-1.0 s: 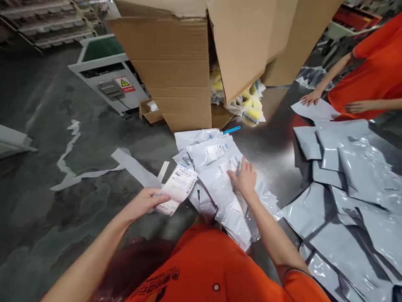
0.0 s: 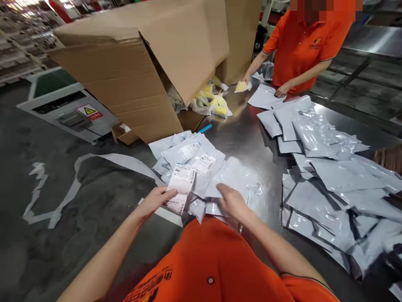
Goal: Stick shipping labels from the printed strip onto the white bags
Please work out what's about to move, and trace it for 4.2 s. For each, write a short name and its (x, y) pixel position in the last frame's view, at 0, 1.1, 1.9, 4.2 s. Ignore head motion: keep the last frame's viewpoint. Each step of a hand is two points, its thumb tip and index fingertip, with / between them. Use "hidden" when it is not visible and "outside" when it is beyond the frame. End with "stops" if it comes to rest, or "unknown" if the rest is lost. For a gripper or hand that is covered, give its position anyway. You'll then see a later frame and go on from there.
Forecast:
strip of printed shipping labels: hidden (188, 206) (189, 214) (205, 184)
white mailer bag: (234, 180) (225, 185) stops
single shipping label: hidden hidden (243, 179) (253, 175)
right hand: (226, 198)/(220, 186) (201, 201)/(201, 205) (248, 171)/(250, 169) (306, 181)/(307, 167)

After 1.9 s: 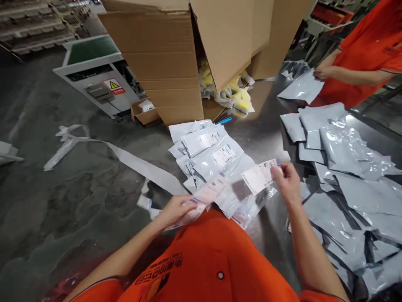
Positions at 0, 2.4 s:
strip of printed shipping labels: (204, 198) (222, 174)
single shipping label: (261, 176) (272, 175)
left hand: (198, 203)/(199, 204) (230, 165)/(225, 168)
right hand: (270, 169)/(271, 168) (329, 190)/(332, 177)

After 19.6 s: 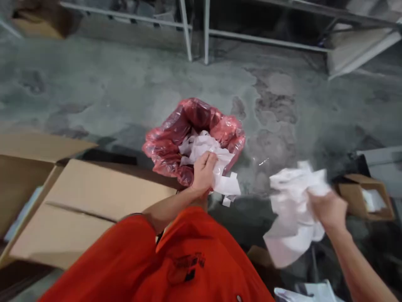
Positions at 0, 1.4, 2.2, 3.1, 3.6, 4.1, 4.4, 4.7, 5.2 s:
strip of printed shipping labels: (225, 185) (205, 185) (347, 270) outside outside outside outside outside outside
long white backing paper: (295, 210) (194, 147) (251, 173) hidden hidden hidden hidden hidden hidden
left hand: (225, 167)/(228, 176) (204, 174)/(203, 181) (346, 276)/(332, 265) outside outside outside outside outside outside
right hand: (306, 192)/(309, 196) (195, 147)/(199, 144) outside outside outside outside outside outside outside

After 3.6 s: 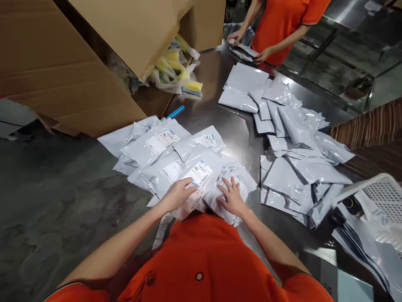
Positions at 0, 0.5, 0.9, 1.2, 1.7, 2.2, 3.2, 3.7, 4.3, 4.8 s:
strip of printed shipping labels: (188, 201) (192, 184) (195, 199) (197, 213) (190, 212) (205, 191) (187, 210) (195, 211) (168, 196) (200, 184)
white mailer bag: (281, 178) (282, 173) (232, 172) (231, 177) (231, 177) (231, 177) hidden hidden hidden hidden
single shipping label: hidden hidden hidden hidden hidden hidden hidden (208, 191) (210, 172) (231, 163)
left hand: (196, 186)/(190, 190) (202, 170)/(197, 174) (199, 187)/(196, 190) (198, 201)/(189, 210) (189, 217)/(191, 216) (207, 187)/(204, 192) (184, 218)/(185, 204) (192, 220)/(187, 223) (156, 218)/(160, 212) (199, 184)/(197, 186)
right hand: (220, 195)/(219, 184) (282, 188)/(279, 175) (231, 193)/(227, 179) (206, 200)/(204, 198) (234, 165)/(238, 160) (228, 166)/(232, 152) (200, 190)/(203, 187) (215, 179)/(216, 180) (209, 175)/(217, 159) (270, 137)/(279, 125)

